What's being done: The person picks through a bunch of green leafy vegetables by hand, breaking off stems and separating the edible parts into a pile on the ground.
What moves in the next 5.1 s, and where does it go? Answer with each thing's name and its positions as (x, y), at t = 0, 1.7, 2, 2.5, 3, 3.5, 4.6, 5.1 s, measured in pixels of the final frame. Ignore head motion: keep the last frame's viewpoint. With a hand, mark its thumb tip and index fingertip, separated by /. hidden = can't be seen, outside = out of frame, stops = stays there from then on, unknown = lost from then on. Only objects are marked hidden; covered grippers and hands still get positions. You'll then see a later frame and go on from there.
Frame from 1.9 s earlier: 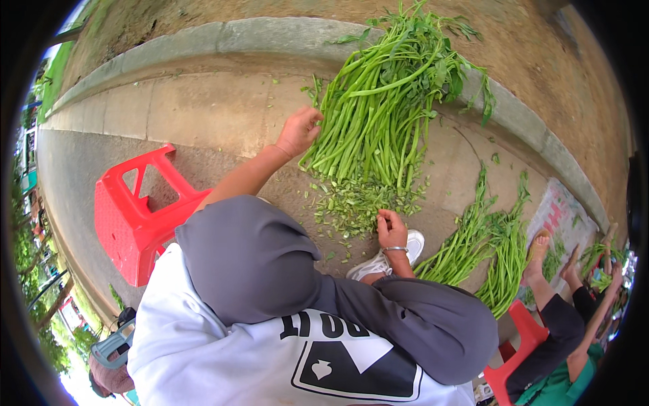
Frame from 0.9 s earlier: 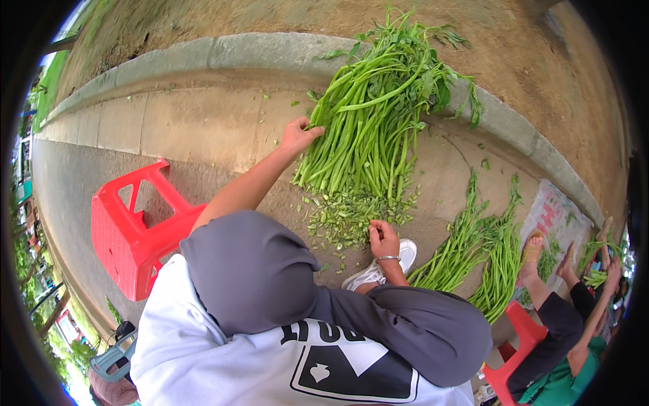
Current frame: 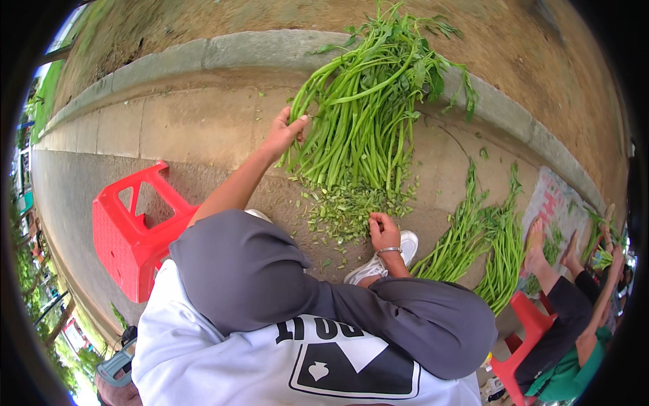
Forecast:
small bunch of green water spinach stems: (301, 105) outside outside outside (514, 11) outside outside outside
left hand: (307, 118)/(305, 116) (555, 8)/(521, 14) outside (553, 33)/(520, 28) (535, 38)/(517, 34) outside (507, 7)/(472, 2) (499, 1)/outside
right hand: (372, 221)/(373, 215) (576, 162)/(563, 137) (579, 65)/(555, 67) (552, 57)/(536, 70) (535, 61)/(537, 65) (398, 201)/(400, 172) (484, 48)/(504, 48) (501, 46)/(494, 49)

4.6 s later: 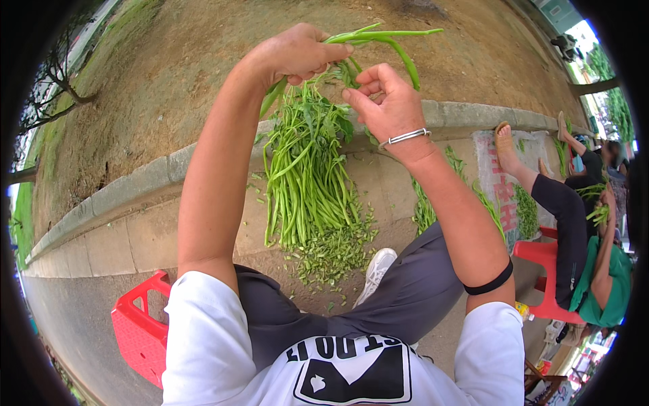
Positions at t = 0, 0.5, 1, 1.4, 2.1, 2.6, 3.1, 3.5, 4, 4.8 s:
small bunch of green water spinach stems: (335, 43) (326, 40) (307, 34) (312, 41) (316, 40) (320, 41) (308, 33) (312, 38) (310, 41) (321, 60)
left hand: (350, 53)/(329, 65) (346, 51)/(327, 57) (328, 46)/(313, 55) (334, 55)/(311, 63) (340, 54)/(322, 61) (347, 56)/(328, 63) (319, 47)/(316, 54) (329, 50)/(316, 61) (330, 53)/(315, 62) (328, 72)/(326, 72)
right hand: (348, 95)/(363, 83) (358, 85)/(356, 89) (339, 160)/(339, 163) (354, 111)/(349, 117) (353, 96)/(345, 106) (342, 106)/(338, 115) (335, 194)/(333, 174) (349, 105)/(344, 97) (350, 99)/(342, 103) (359, 102)/(354, 104)

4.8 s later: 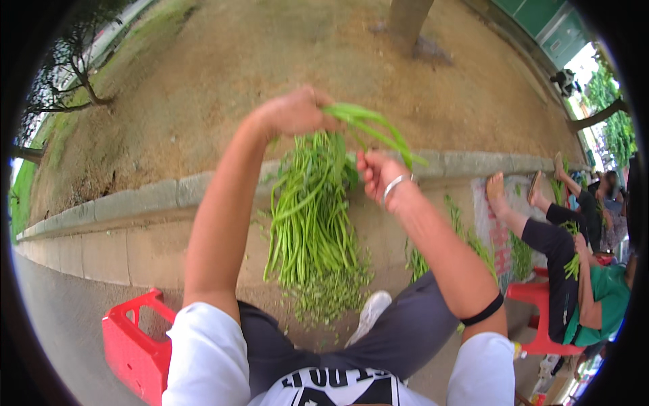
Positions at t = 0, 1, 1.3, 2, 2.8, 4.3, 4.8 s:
small bunch of green water spinach stems: (335, 112) (306, 72) (329, 102) (347, 144) (348, 147) (277, 62) (307, 52)
left hand: (340, 126)/(338, 125) (319, 89)/(316, 80) (337, 125)/(336, 105) (349, 175)/(352, 144) (359, 180)/(370, 156) (282, 51)/(288, 72) (310, 39)/(316, 66)
right hand: (366, 154)/(360, 156) (358, 161)/(357, 151) (418, 129)/(423, 115) (360, 164)/(366, 155) (360, 155)/(357, 145) (377, 148)/(381, 139) (384, 130)/(391, 123)

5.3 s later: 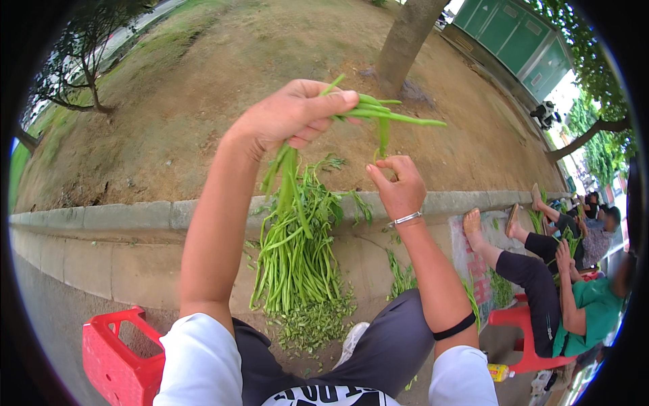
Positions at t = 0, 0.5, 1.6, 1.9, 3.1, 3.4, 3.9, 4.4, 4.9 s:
small bunch of green water spinach stems: (340, 105) (313, 91) (317, 86) (291, 72) (285, 54) (280, 56) (289, 57) (297, 59) (288, 74)
left hand: (354, 94)/(351, 122) (326, 78)/(329, 104) (325, 80)/(323, 100) (301, 58)/(303, 81) (297, 40)/(313, 63) (277, 35)/(299, 63) (293, 44)/(304, 68) (301, 46)/(310, 71) (306, 55)/(315, 76)
right hand: (376, 167)/(383, 167) (379, 166)/(377, 161) (375, 174)/(369, 176) (369, 171)/(362, 176) (350, 197)/(345, 191) (354, 191)/(349, 194) (356, 192)/(349, 194) (357, 192)/(350, 191) (344, 227)/(340, 219)

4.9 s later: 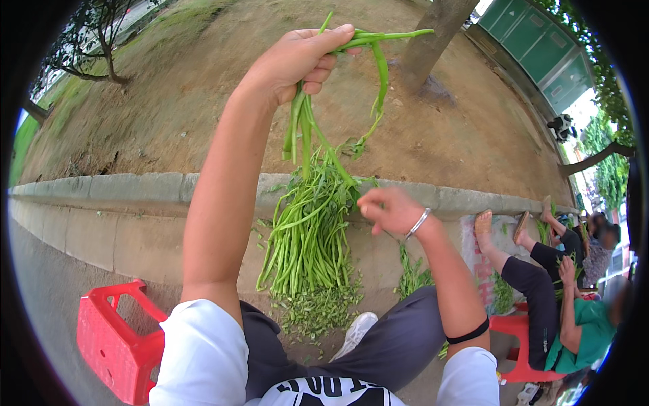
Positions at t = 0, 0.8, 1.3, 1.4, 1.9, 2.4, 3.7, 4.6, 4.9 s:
small bunch of green water spinach stems: (330, 47) (385, 145) (397, 145) (398, 145) (401, 150) (408, 150) (361, 109) (345, 104) (344, 105)
left hand: (352, 30)/(356, 53) (410, 119)/(403, 117) (409, 103)/(401, 110) (411, 107)/(400, 116) (420, 117)/(395, 125) (418, 130)/(402, 163) (377, 83)/(381, 99) (362, 75)/(364, 94) (359, 80)/(362, 96)
right hand: (366, 211)/(361, 203) (377, 161)/(359, 168) (399, 149)/(384, 163) (401, 150)/(386, 163) (405, 149)/(391, 162) (415, 144)/(402, 155) (384, 159)/(372, 156) (384, 161)/(375, 154) (383, 160)/(382, 152)

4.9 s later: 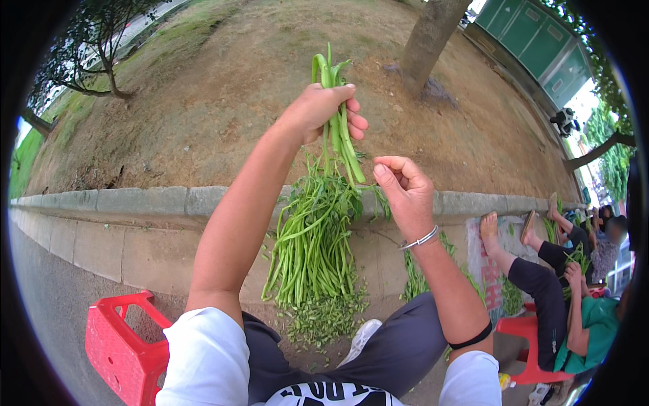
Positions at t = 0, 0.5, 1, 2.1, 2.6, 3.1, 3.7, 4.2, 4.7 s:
small bunch of green water spinach stems: (337, 117) (361, 128) (354, 127) (329, 108) (344, 118) (342, 120) (344, 123) (351, 119) (323, 94)
left hand: (351, 91)/(354, 106) (378, 110)/(375, 128) (374, 111)/(370, 129) (343, 81)/(344, 97) (361, 91)/(361, 107) (357, 91)/(358, 107) (360, 92)/(361, 108) (363, 92)/(364, 109) (331, 60)/(337, 78)
right hand: (377, 170)/(377, 162) (370, 177)/(372, 177) (377, 176)/(373, 179) (368, 196)/(363, 198) (376, 174)/(369, 171) (374, 180)/(362, 186) (369, 185)/(361, 191) (383, 171)/(374, 173) (388, 176)/(379, 178)

